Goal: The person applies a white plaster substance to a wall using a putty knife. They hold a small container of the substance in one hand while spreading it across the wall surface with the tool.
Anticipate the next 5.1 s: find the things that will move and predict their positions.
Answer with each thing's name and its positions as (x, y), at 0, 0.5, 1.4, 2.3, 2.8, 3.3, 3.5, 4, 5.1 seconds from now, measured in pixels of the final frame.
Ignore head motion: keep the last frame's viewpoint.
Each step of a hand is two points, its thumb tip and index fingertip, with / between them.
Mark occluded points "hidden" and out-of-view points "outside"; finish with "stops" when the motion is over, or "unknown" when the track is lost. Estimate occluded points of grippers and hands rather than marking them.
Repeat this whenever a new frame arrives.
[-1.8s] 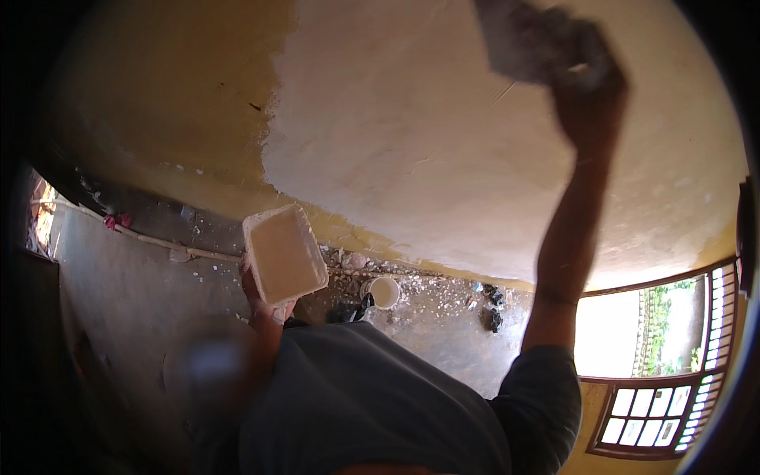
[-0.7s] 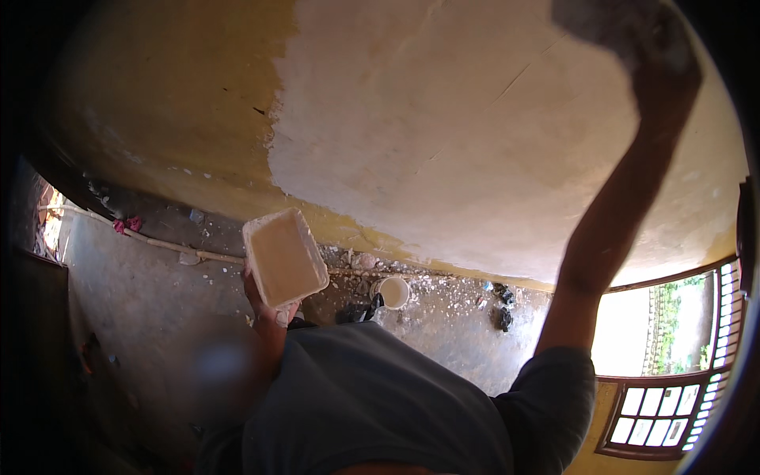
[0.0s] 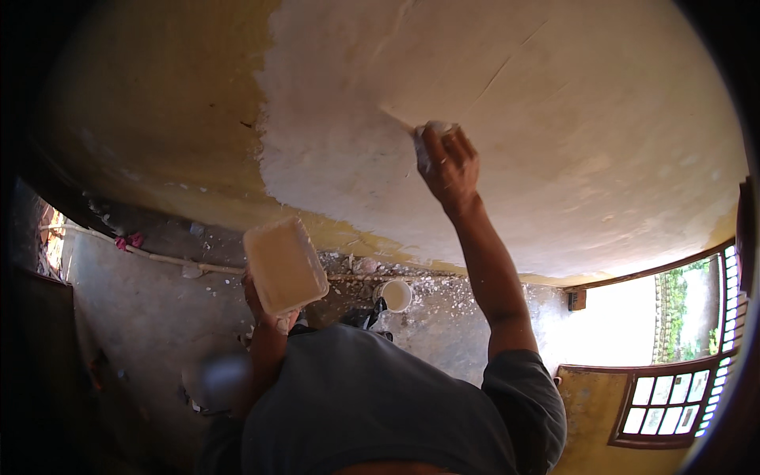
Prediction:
wide putty knife: (412, 129) (604, 23) (440, 157) (445, 188) (440, 188) (593, 87) (675, 88) (386, 25) (372, 120)
left hand: (250, 269)/(270, 251) (251, 266)/(273, 246) (246, 273)/(267, 252) (250, 267)/(272, 249) (248, 265)/(274, 245) (255, 265)/(282, 246) (254, 265)/(282, 247) (264, 258)/(293, 237) (254, 266)/(280, 248)
right hand: (417, 136)/(423, 132) (620, 16)/(631, 5) (451, 163)/(455, 162) (449, 193)/(460, 190) (447, 190)/(452, 191) (608, 90)/(624, 79) (688, 88)/(696, 82) (401, 40)/(418, 37) (406, 130)/(420, 132)

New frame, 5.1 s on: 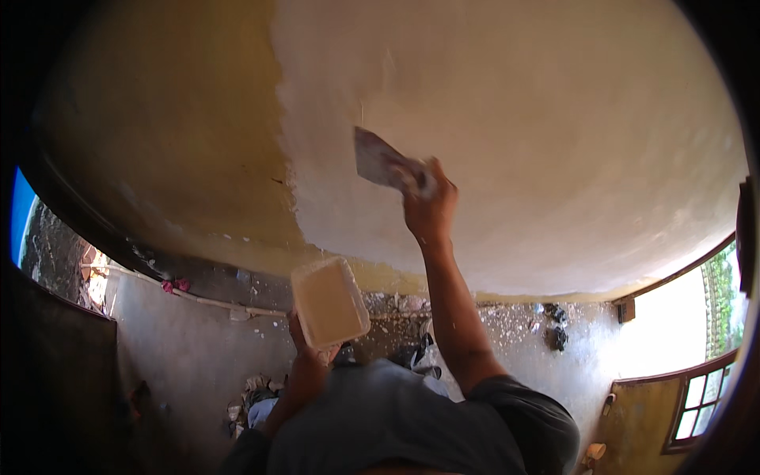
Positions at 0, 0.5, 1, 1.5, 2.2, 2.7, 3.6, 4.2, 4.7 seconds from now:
rectangular plastic plaster container: (330, 303) (321, 305) (300, 309) (308, 294) (308, 301) (321, 298) (330, 294) (326, 298) (339, 290)
wide putty knife: (387, 164) (431, 74) (394, 257) (412, 246) (446, 226) (479, 121) (443, 235) (430, 271) hidden
left hand: (295, 304)/(318, 287) (286, 308)/(309, 290) (266, 317)/(285, 298) (274, 300)/(296, 283) (273, 306)/(294, 285) (284, 301)/(310, 286) (293, 293)/(319, 276) (289, 298)/(314, 283) (305, 286)/(331, 271)
right hand: (418, 169)/(433, 168) (445, 50)/(445, 35) (394, 255)/(402, 249) (498, 33)/(483, 29) (442, 235)/(459, 213) (494, 118)/(495, 107) (568, 33)/(548, 26) (439, 271)/(437, 268) (595, 82)/(579, 77)

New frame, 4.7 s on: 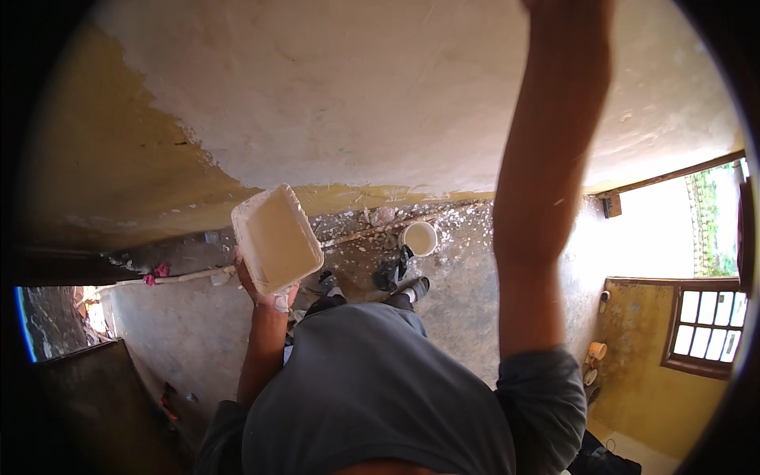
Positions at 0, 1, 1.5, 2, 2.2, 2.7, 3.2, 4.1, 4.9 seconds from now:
wide putty knife: hidden hidden (460, 103) (405, 178) (452, 106) (452, 74) (387, 122) (383, 83) (436, 115)
left hand: (240, 247)/(263, 220) (246, 236)/(273, 207) (241, 248)/(269, 223) (240, 257)/(264, 231) stops

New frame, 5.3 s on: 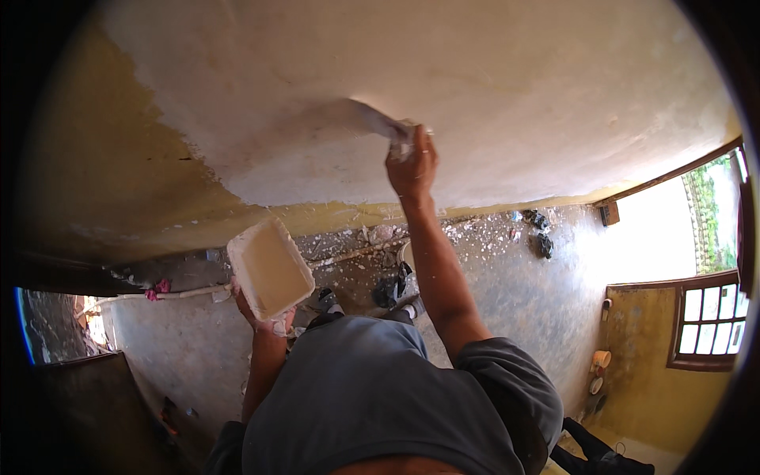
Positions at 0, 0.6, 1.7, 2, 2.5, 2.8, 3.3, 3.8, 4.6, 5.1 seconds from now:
wide putty knife: (382, 122) (529, 144) (408, 116) (377, 186) (383, 82) (358, 181) (447, 132) (431, 196) (494, 172) (468, 155)
left hand: (234, 281)/(255, 253) (237, 275)/(261, 247) (239, 272)/(266, 248) (235, 276)/(261, 250) (234, 280)/(255, 253) (235, 280)/(258, 252) (235, 279)/(258, 254) (235, 282)/(256, 254) (242, 270)/(268, 246) (235, 269)/(265, 241)
right hand: (396, 132)/(404, 126) (538, 152)/(537, 145) (391, 139)/(402, 124) (393, 178)/(396, 173) (360, 108)/(374, 85) (359, 195)/(356, 178) (433, 146)/(443, 138) (425, 193)/(430, 189) (498, 171)/(502, 171) (455, 156)/(465, 150)

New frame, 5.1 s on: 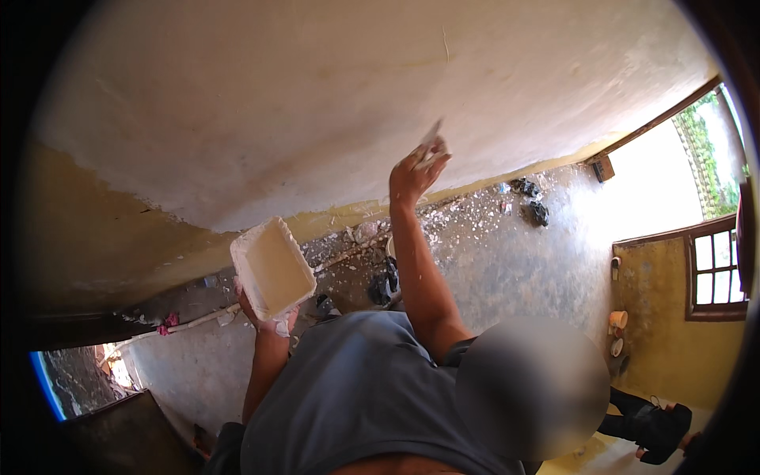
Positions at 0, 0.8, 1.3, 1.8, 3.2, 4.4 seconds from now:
wide putty knife: (430, 140) (403, 123) (488, 30) (440, 136) (380, 120) (497, 91)
right hand: (417, 144)/(427, 137) (406, 138)/(412, 130) (472, 45)/(458, 27) (438, 149)/(441, 134) (376, 145)/(364, 127) (495, 102)/(485, 83)

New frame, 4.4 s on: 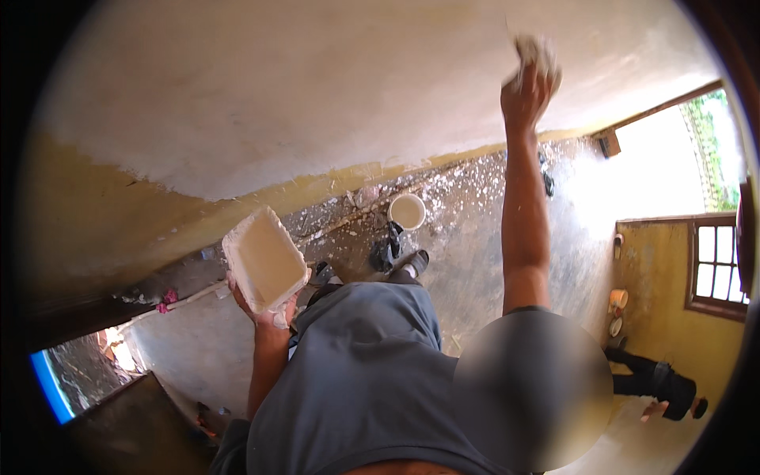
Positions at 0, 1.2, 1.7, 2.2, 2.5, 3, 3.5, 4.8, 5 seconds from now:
wide putty knife: (531, 53) (401, 139) (400, 88) (470, 75) (306, 84) (407, 58) (350, 161) (440, 141) (497, 117)
left hand: (224, 274)/(250, 236) (228, 272)/(250, 240) (225, 269)/(248, 238) (228, 284)/(245, 254) (227, 281)/(243, 253) (231, 288)/(246, 260) (229, 295)/(242, 266) (224, 285)/(241, 252) (222, 282)/(241, 247)
right hand: (527, 65)/(518, 42) (404, 131)/(419, 119) (387, 108)/(404, 93) (470, 76)/(483, 71) (291, 109)/(310, 88) (392, 66)/(409, 48) (355, 169)/(349, 164) (456, 136)/(447, 126) (504, 120)/(508, 114)

